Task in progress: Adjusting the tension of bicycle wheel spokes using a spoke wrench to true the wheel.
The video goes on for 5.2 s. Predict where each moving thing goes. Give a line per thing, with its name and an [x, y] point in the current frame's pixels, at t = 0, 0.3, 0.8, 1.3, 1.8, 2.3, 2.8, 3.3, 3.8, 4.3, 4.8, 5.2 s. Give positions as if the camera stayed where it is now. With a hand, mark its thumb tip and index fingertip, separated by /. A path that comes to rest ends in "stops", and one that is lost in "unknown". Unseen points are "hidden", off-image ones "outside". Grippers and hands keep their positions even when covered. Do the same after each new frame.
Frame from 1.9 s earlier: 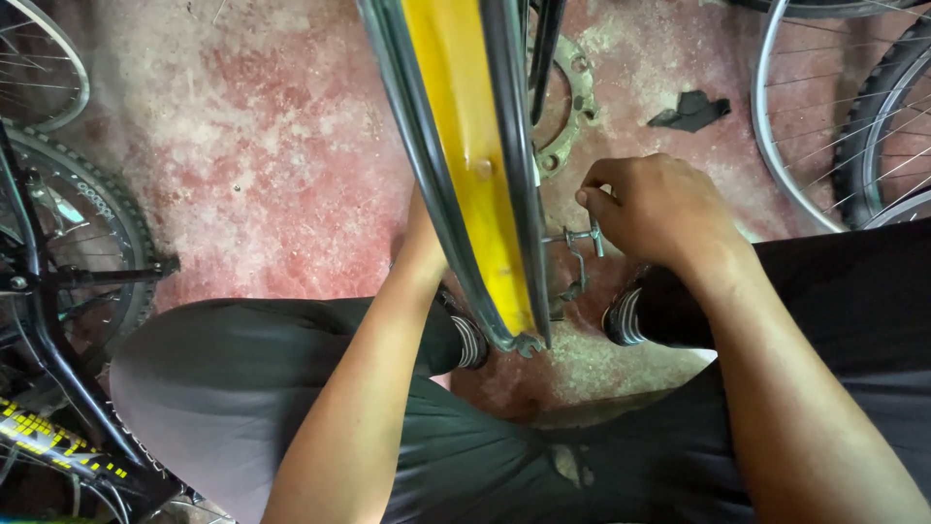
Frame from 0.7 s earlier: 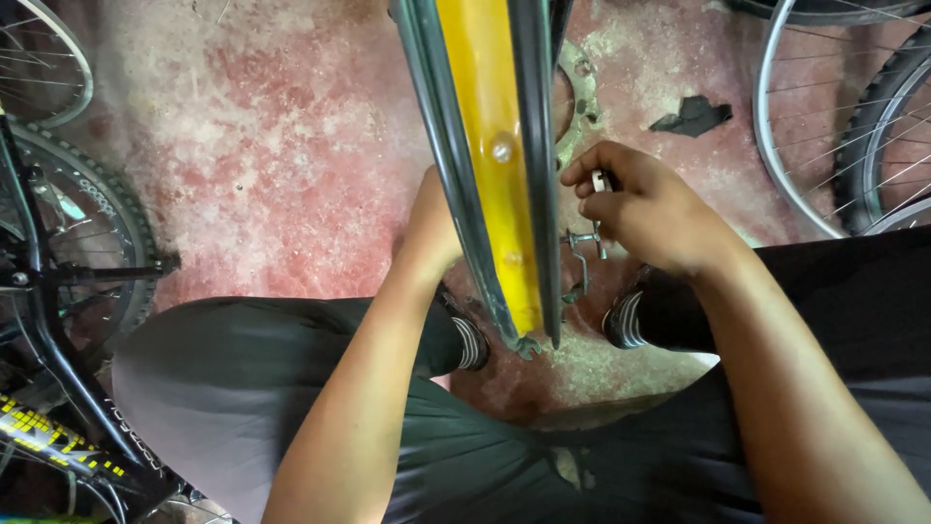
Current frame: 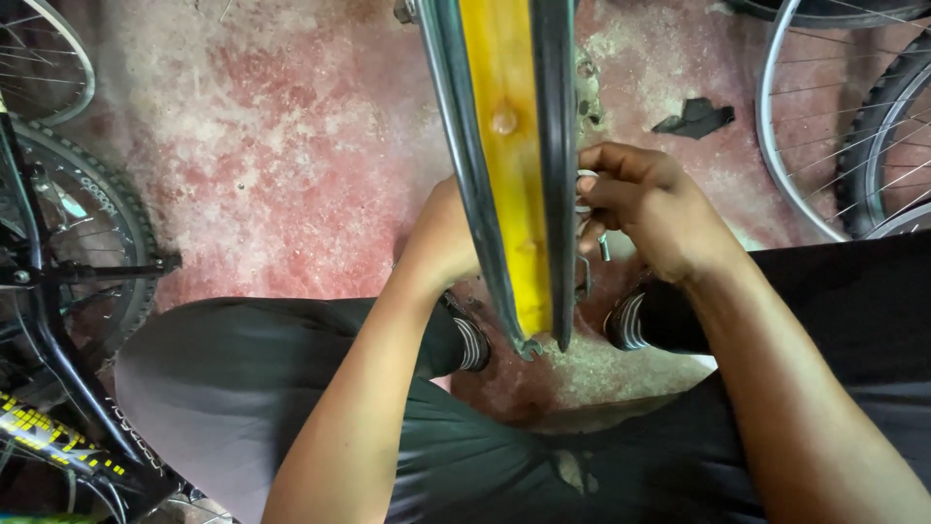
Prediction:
round silver spoke wrench: [585, 191] [595, 222] [581, 216] [590, 224] [620, 198] [626, 235] [635, 248] [635, 252] [566, 226] hidden hidden hidden
right hand: [582, 183]/[561, 173] [583, 199]/[571, 195] [597, 208]/[563, 189] [619, 213]/[578, 195] [614, 185]/[599, 176] [620, 216]/[609, 207] [641, 226]/[624, 221] [636, 231]/[619, 228] [570, 226]/[555, 220] [541, 252]/[525, 248] [532, 246]/[536, 251] [543, 265]/[547, 256]

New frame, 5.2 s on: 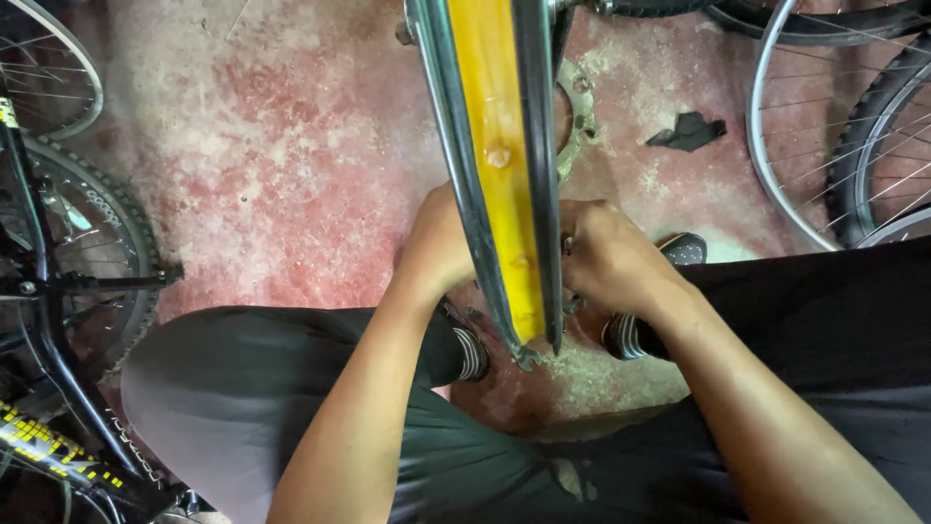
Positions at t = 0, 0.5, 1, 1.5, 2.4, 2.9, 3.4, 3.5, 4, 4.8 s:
black bicycle wheel with yellow rim tape: hidden hidden [532, 144] [553, 142] [579, 139] [580, 139] [570, 143] [563, 145] [518, 154] [530, 156]
right hand: [538, 269]/[542, 260] [530, 269]/[544, 277] [539, 274]/[558, 275] [543, 269]/[550, 258] [551, 278]/[556, 264] [550, 277]/[556, 261] [549, 273]/[555, 257] [553, 274]/[556, 256] [542, 260]/[545, 249] [597, 202]/[588, 193]

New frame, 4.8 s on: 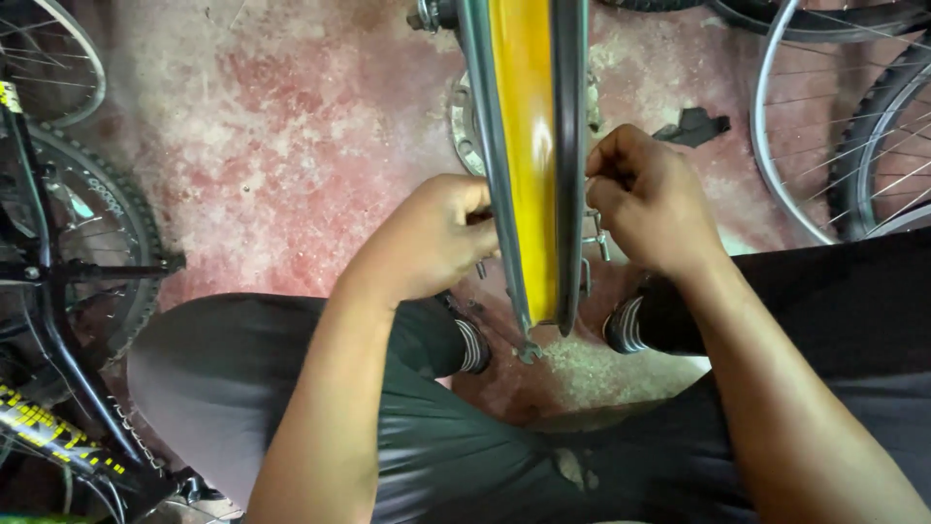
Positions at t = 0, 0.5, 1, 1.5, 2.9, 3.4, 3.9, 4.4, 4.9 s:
black bicycle wheel with yellow rim tape: [529, 146] [527, 145] [521, 139] [488, 129] [504, 141] [506, 129] [504, 113] [469, 116] [509, 106]
left hand: [523, 226]/[518, 241] [456, 142]/[451, 175] [470, 153]/[469, 176] [460, 183]/[466, 196] [441, 210]/[461, 218] [433, 202]/[453, 211] [418, 182]/[437, 190] [410, 193]/[427, 198] [384, 185]/[412, 187]
right hand: [595, 193]/[587, 184] [594, 195]/[580, 187] [579, 212]/[579, 211] [581, 213]/[580, 197] [579, 206]/[592, 198] [576, 210]/[573, 198] [565, 221]/[582, 212] [595, 224]/[595, 210] [594, 231]/[592, 213]

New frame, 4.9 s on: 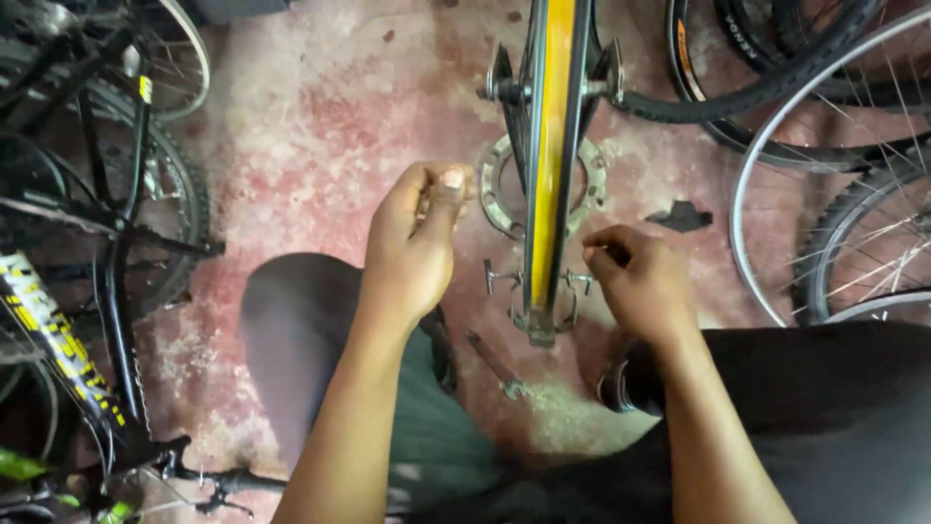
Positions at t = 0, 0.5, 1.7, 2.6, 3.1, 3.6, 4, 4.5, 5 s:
black bicycle wheel with yellow rim tape: [551, 146] [538, 144] [554, 175] [553, 171] [552, 176] [551, 178] [547, 182] [549, 180] [555, 185]
left hand: [457, 178]/[471, 187] [499, 179]/[499, 183] [499, 207]/[502, 205] [484, 167]/[502, 190] [493, 177]/[509, 201] [524, 193]/[526, 196] [526, 215]/[520, 208] [505, 190]/[514, 197] [524, 230]/[517, 215]
right hand: [590, 259]/[591, 248] [597, 264]/[588, 259] [583, 256]/[578, 250] stops

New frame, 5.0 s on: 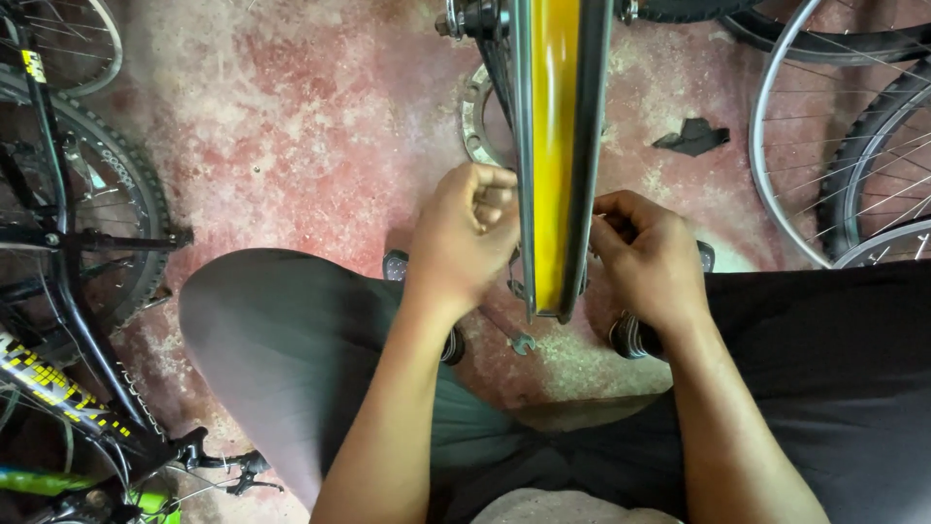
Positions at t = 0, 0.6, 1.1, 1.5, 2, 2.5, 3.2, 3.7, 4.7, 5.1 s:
left hand: [521, 209]/[510, 189] [492, 176]/[508, 190] [501, 157]/[532, 202] [490, 164]/[510, 187] [508, 187]/[525, 184] [512, 178]/[528, 200] [499, 166]/[522, 210] [501, 168]/[535, 211] [505, 191]/[524, 198] [519, 187]/[541, 193]

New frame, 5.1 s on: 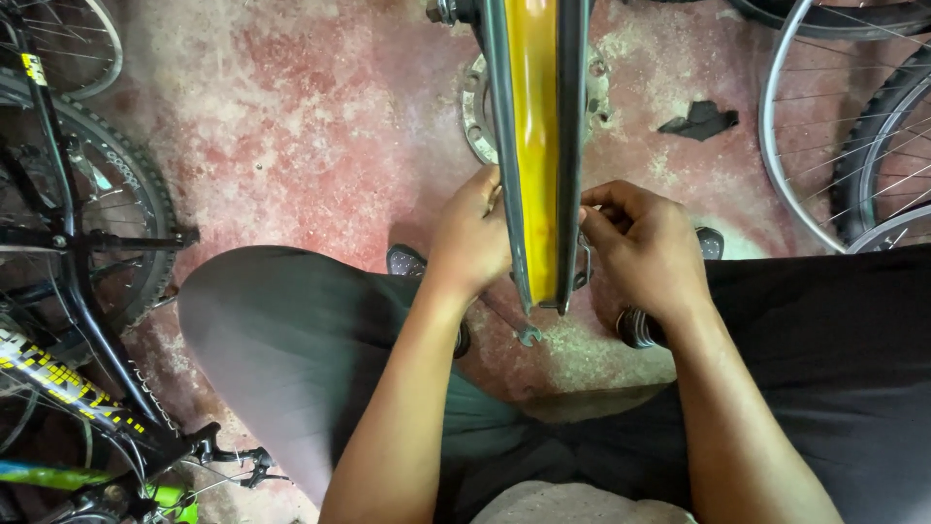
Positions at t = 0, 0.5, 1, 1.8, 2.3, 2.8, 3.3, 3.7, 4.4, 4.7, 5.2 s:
black bicycle wheel with yellow rim tape: [537, 143] [532, 142] [527, 142] [541, 139] [558, 136] [553, 136] [556, 134] [566, 133] [571, 132] stops
left hand: [517, 177]/[540, 183] [540, 194]/[531, 164] [545, 197]/[532, 165] [545, 191]/[527, 178] [523, 187]/[520, 175] [537, 194]/[540, 199] [533, 204]/[543, 202] [535, 226]/[538, 224] [530, 224]/[528, 221] [522, 228]/[529, 221] [529, 226]/[536, 212]
right hand: [584, 217]/[579, 206] [586, 221]/[579, 207] [587, 220]/[580, 204] [548, 241]/[544, 239] [550, 249]/[553, 247] [550, 251]/[545, 248] [547, 254]/[550, 246] [553, 244]/[567, 241] [575, 235]/[580, 249] [575, 232]/[575, 244] [567, 227]/[569, 237]

